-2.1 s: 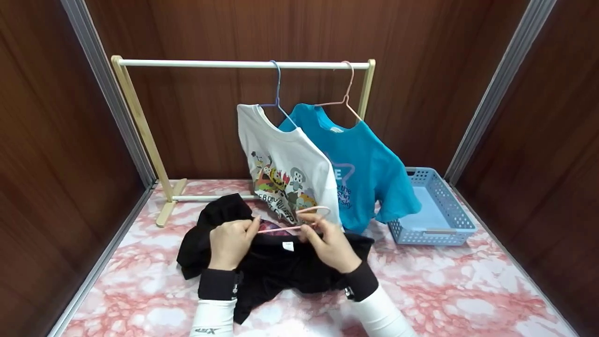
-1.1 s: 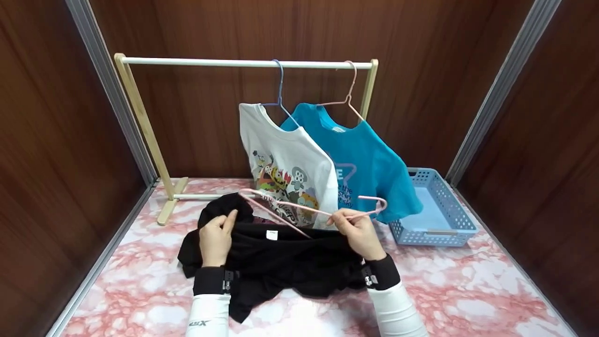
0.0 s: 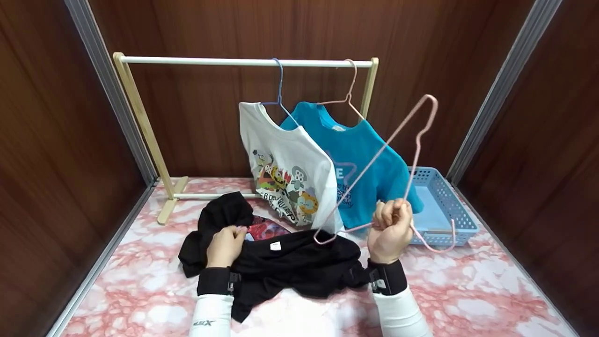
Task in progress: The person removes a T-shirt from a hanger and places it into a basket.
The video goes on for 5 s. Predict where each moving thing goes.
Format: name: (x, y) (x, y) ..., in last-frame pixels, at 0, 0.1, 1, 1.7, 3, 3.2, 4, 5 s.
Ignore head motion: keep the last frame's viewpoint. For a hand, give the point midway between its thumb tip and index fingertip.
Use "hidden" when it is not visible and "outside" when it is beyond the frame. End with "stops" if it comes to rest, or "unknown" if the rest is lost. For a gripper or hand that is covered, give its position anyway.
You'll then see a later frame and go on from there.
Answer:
black T-shirt: (271, 262) (266, 260) (266, 260) (274, 264) (254, 265) (248, 265) (271, 261) (427, 174)
pink hanger: (393, 183) (395, 182) (364, 205) (321, 192) (169, 121) (168, 115) (166, 99) (161, 98)
left hand: (248, 231) (252, 224) (307, 239) (269, 229) (181, 172) (180, 161) (180, 138) (173, 130)
right hand: (404, 204) (403, 208) (355, 215) (316, 234) (263, 222) (253, 239) (285, 244) (473, 170)

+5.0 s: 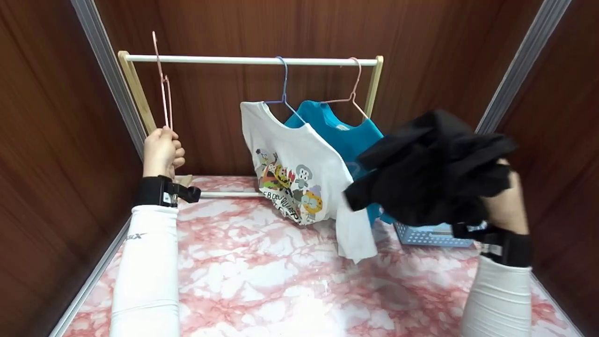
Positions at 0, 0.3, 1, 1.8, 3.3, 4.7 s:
black T-shirt: (432, 173) (442, 174) (460, 175) (430, 195) (426, 203) (438, 205)
pink hanger: (166, 96) (166, 99) (163, 100) (162, 111) (163, 120) (177, 124)
left hand: (178, 128) (176, 129) (174, 126) (174, 134) (171, 157) (282, 177)

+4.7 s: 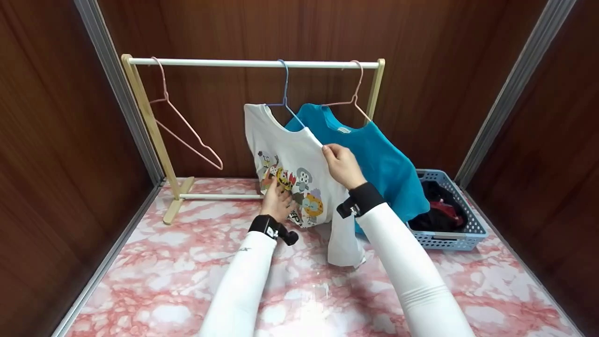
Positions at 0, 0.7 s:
white cartoon T-shirt: (299, 176) (294, 161)
left hand: (283, 180) (295, 153)

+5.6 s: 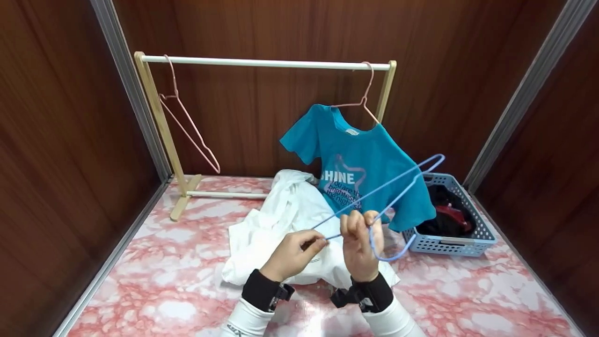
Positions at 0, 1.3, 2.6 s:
white cartoon T-shirt: (290, 234) (302, 236) (327, 222)
blue hanger: (379, 206) (270, 158) (231, 124)
left hand: (330, 240) (255, 212) (242, 147)
right hand: (369, 221) (328, 244) (346, 170)

